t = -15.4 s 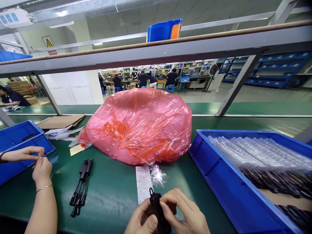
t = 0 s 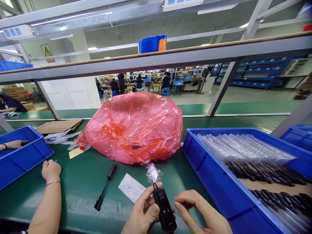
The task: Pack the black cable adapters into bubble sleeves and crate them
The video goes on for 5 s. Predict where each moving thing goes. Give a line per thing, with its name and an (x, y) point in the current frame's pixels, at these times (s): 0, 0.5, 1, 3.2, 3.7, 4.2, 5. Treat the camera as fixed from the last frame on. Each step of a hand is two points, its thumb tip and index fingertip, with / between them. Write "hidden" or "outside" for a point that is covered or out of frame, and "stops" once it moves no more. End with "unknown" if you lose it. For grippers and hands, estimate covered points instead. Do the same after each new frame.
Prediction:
black cable adapter: (164, 209) (168, 214) (166, 214) (156, 206) (194, 211) (286, 225) outside
clear bubble sleeve: (132, 188) (132, 188) (132, 188) (149, 199) (198, 210) outside outside
left hand: (111, 177)/(105, 179) (56, 152)/(51, 167) (168, 211)/(158, 192) unknown

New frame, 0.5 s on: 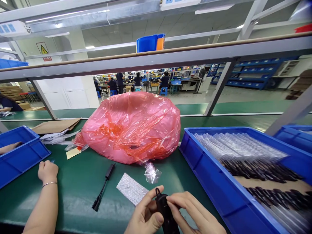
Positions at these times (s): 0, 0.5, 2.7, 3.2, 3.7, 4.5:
black cable adapter: (166, 213) (164, 213) (154, 205) (191, 210) (280, 222) outside
clear bubble sleeve: (132, 189) (132, 189) (147, 198) (195, 209) outside outside
left hand: (53, 153)/(48, 168) (166, 211)/(156, 191) unknown

